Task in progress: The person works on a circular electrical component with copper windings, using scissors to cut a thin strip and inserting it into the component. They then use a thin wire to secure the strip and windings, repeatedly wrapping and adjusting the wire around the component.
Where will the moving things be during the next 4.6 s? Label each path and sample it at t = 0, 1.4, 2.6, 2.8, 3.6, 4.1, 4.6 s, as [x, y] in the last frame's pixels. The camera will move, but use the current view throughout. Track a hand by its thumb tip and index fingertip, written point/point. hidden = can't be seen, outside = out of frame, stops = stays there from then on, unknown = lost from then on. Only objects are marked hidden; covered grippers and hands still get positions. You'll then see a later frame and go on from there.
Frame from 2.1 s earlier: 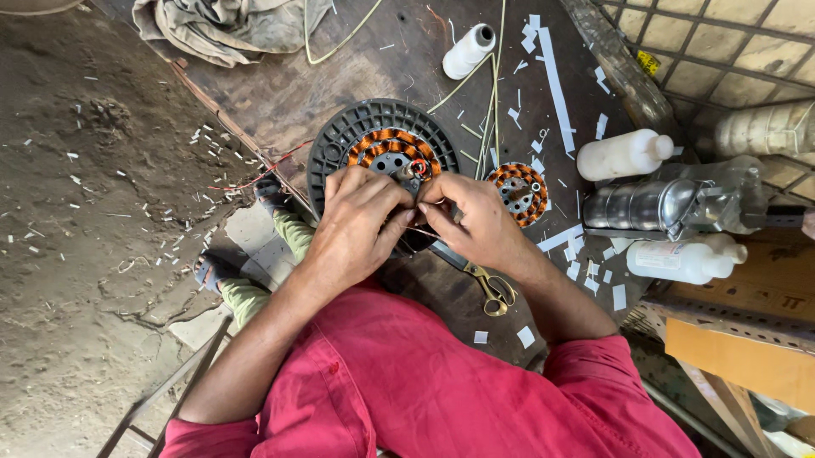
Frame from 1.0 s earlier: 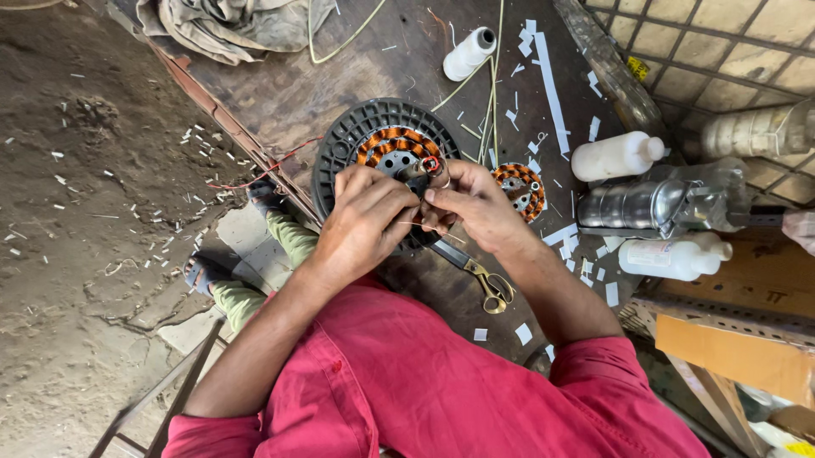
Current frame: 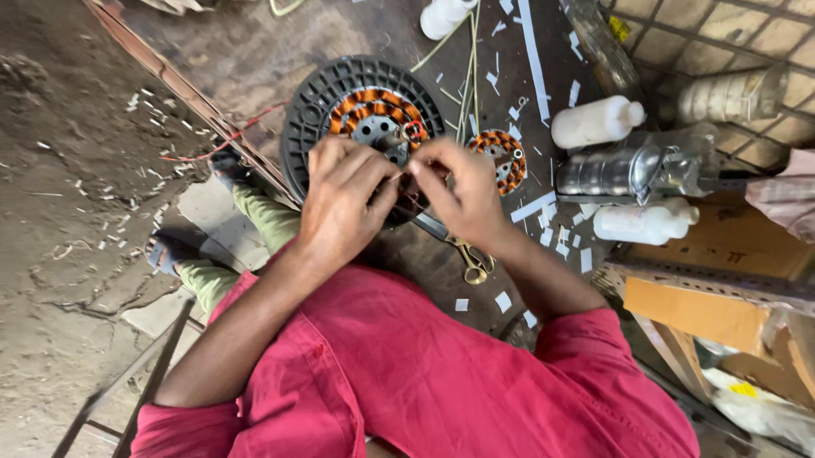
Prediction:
right hand: [414, 168]/[416, 163] [417, 177]/[421, 185] [427, 166]/[427, 160] [427, 187]/[419, 198] [415, 182]/[419, 185] [415, 183]/[413, 169] [410, 179]/[416, 189]

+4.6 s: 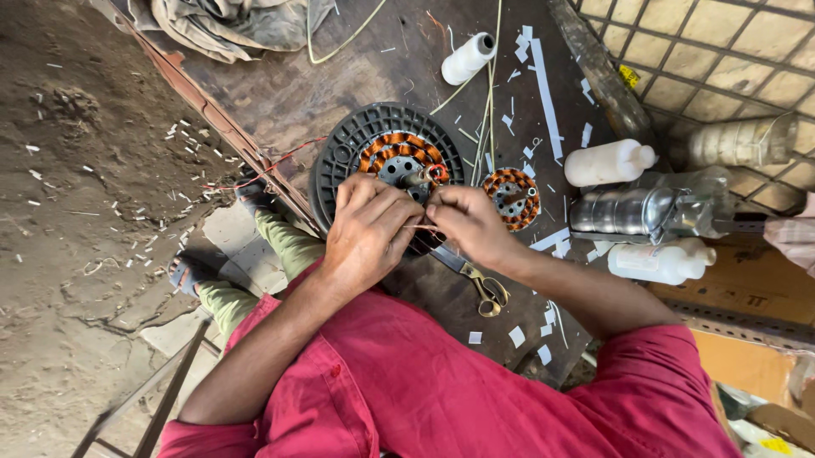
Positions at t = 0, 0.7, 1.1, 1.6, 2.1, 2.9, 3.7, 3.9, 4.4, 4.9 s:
thin wire: [425, 226] [421, 238] [423, 237] [405, 232] [425, 227] [421, 225] [422, 225] [426, 239] [424, 227] [428, 233]
left hand: [417, 224]/[417, 210] [411, 222]/[414, 212] [413, 226]/[415, 216] [389, 240]/[387, 220] [414, 227]/[418, 215] stops
right hand: [429, 211]/[434, 220] [435, 220]/[431, 213] [428, 224]/[427, 212] [426, 229]/[431, 216] [424, 224]/[430, 216] [439, 225]/[433, 213] [437, 225]/[432, 215] [419, 225]/[424, 227] [440, 222]/[433, 212] [424, 225]/[424, 230]

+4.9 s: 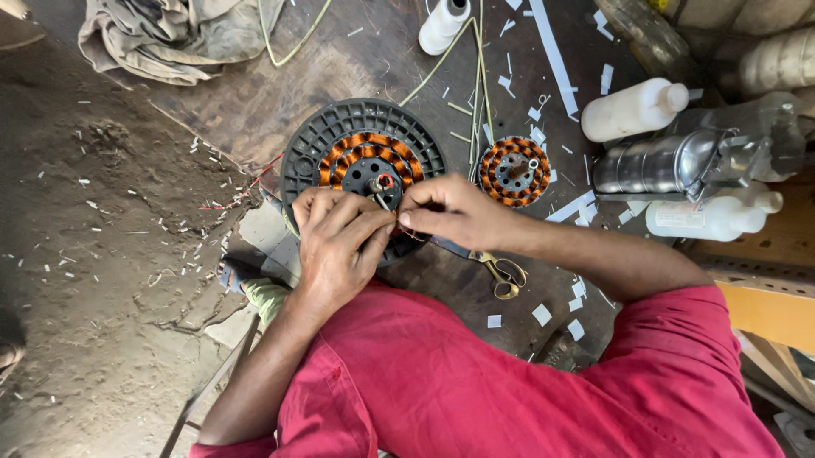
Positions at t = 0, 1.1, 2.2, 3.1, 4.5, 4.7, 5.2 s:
thin wire: [406, 230] [401, 234] [403, 242] [401, 242] [373, 239] [389, 243] [398, 225]
left hand: [390, 226]/[389, 217] [393, 231]/[391, 219] [393, 243]/[393, 229] [394, 245]/[393, 230] [385, 243]/[374, 223] [388, 242]/[376, 224] [365, 293]/[307, 188]
right hand: [402, 222]/[406, 225] [410, 225]/[412, 224] [405, 234]/[408, 232] [408, 238]/[412, 236] [381, 238]/[414, 232] [397, 229]/[423, 225] [452, 241]/[449, 168]

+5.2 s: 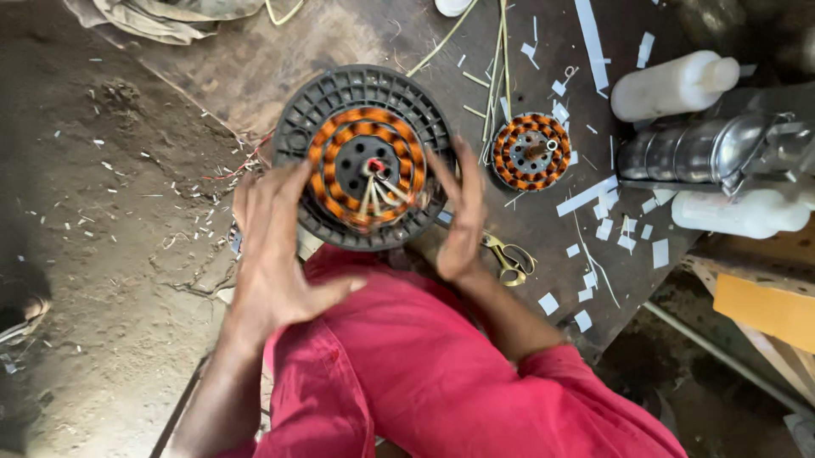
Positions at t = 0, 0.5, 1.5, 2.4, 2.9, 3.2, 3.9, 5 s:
thin wire: [405, 207] [429, 204] [424, 220] [426, 209] [431, 214] [432, 209] [429, 194] [429, 211]
left hand: [367, 279]/[304, 166] [385, 231]/[378, 198] [370, 215]/[388, 192] [394, 220]/[406, 200] [392, 223]/[407, 196] [389, 224]/[406, 200] [394, 210]/[403, 203] [397, 219]/[412, 205]
right hand: [462, 229]/[465, 146] [449, 199]/[449, 186] [405, 224]/[415, 212] [419, 223]/[426, 210] [413, 232]/[421, 219] [417, 227]/[425, 220] [421, 200]/[422, 201] [410, 221]/[416, 216]

